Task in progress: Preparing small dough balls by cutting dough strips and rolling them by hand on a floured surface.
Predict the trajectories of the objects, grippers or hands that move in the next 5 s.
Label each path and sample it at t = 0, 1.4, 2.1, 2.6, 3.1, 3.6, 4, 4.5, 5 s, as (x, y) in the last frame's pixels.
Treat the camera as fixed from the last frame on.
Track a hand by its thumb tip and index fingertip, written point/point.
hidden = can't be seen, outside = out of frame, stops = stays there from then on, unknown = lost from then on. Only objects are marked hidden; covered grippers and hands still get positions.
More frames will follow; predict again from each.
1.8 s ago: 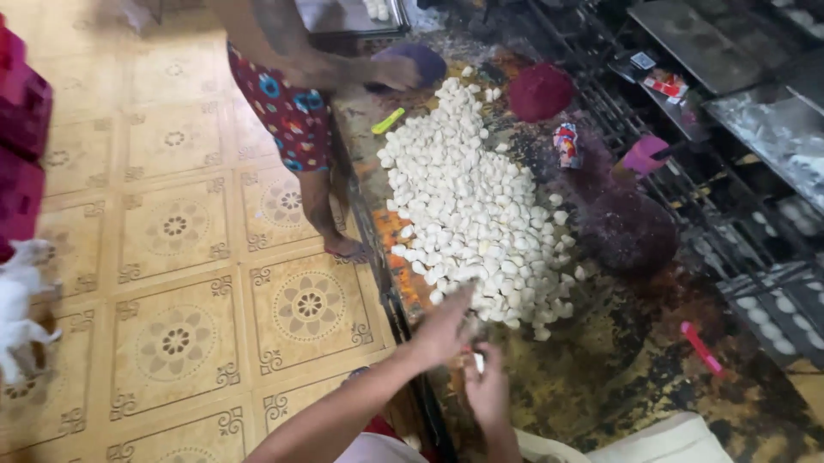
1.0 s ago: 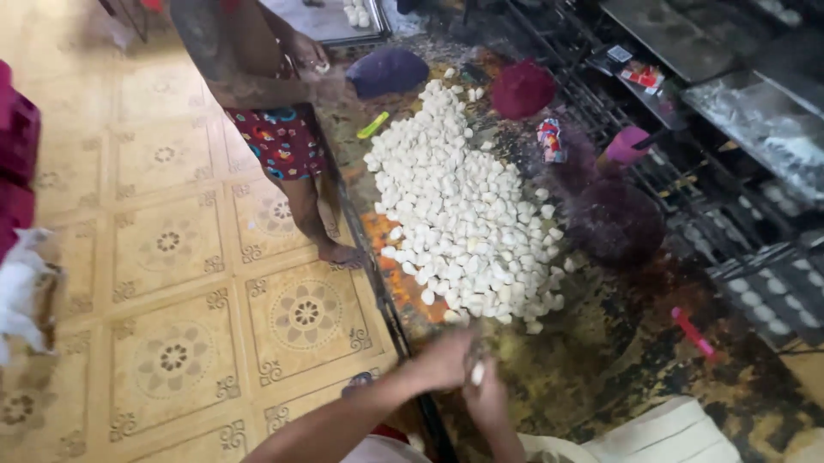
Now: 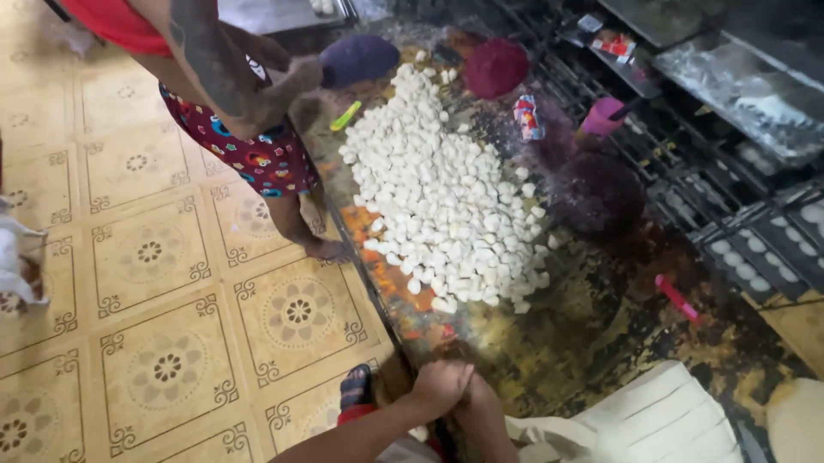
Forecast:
white dough strip: (518, 427) (507, 409) (511, 410) (485, 380) (492, 402) (476, 381) (462, 380) (465, 373) (475, 353)
left hand: (470, 366)/(457, 388) (459, 362)/(454, 375) (469, 366)/(460, 374) (473, 298)/(465, 273) (457, 344)/(445, 364) (459, 358)/(453, 364) (463, 306)/(456, 317) (464, 352)/(457, 369) (465, 338)/(473, 324)
right hand: (454, 403)/(464, 377) (449, 388)/(453, 366) (452, 384)/(460, 356) (461, 361)/(467, 345) (437, 372)/(440, 365) (451, 378)/(456, 351) (450, 369)/(456, 376) (448, 374)/(454, 355) (461, 361)/(477, 345)

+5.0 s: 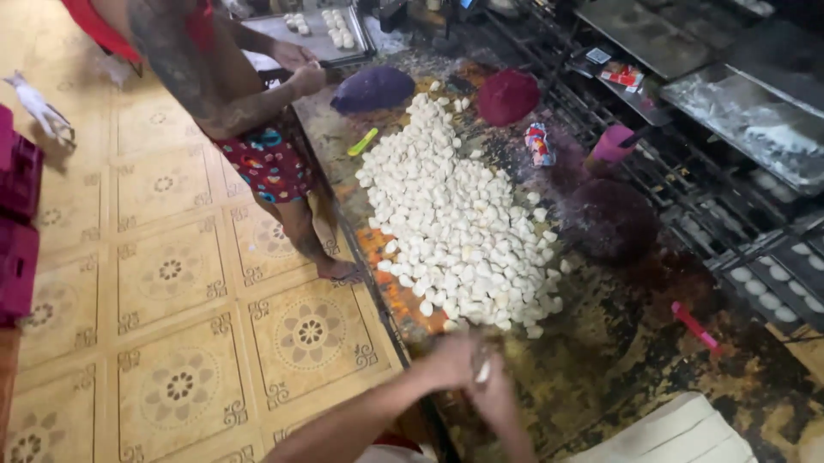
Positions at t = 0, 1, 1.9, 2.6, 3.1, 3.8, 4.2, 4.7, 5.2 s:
white dough strip: (483, 373) (467, 399) (473, 397) (448, 374) (460, 393) (454, 388) (447, 385) (460, 392) (476, 365)
left hand: (474, 357)/(481, 343) (467, 375)/(456, 395) (469, 384)/(465, 398) (460, 289)/(454, 283) (465, 372)/(451, 396) (464, 380)/(460, 400) (455, 322)/(449, 325) (462, 371)/(459, 390) (461, 320)/(456, 294)
right hand: (469, 381)/(485, 365) (455, 396)/(465, 379) (460, 403)/(468, 380) (447, 378)/(453, 377) (448, 401)/(458, 378) (447, 409)/(458, 385) (443, 391)/(445, 387) (444, 404)/(458, 377) (456, 377)/(462, 355)

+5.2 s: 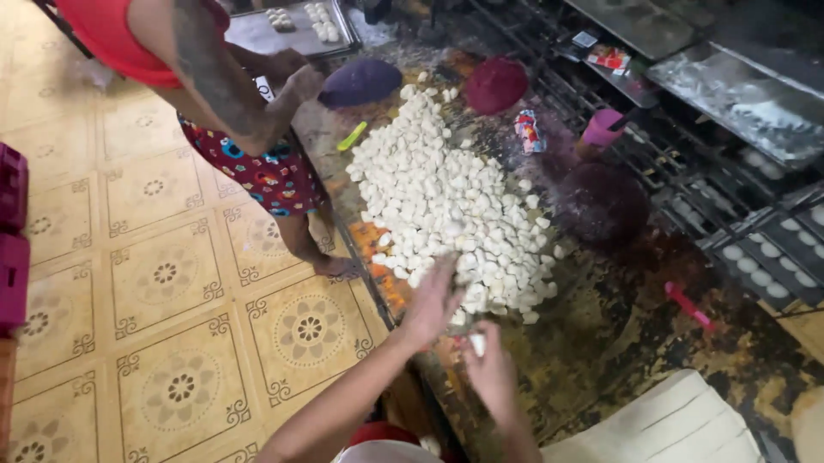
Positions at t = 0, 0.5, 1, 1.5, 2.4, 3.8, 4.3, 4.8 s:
white dough strip: (478, 345) (464, 373) (473, 383) (447, 386) (511, 411) hidden hidden hidden
long white dough strip: hidden hidden hidden (560, 454) (560, 454) (484, 391) (470, 362) (464, 365)
left hand: (460, 300)/(455, 275) (469, 343)/(458, 366) (478, 383)/(481, 380) (459, 355)/(441, 378) (514, 411)/(506, 411) (429, 315)/(435, 308) (421, 318)/(425, 306) (438, 321)/(432, 329)
right hand: (458, 357)/(464, 335) (452, 362)/(454, 368) (463, 396)/(471, 368) (438, 394)/(453, 364) (526, 434)/(529, 432) unknown

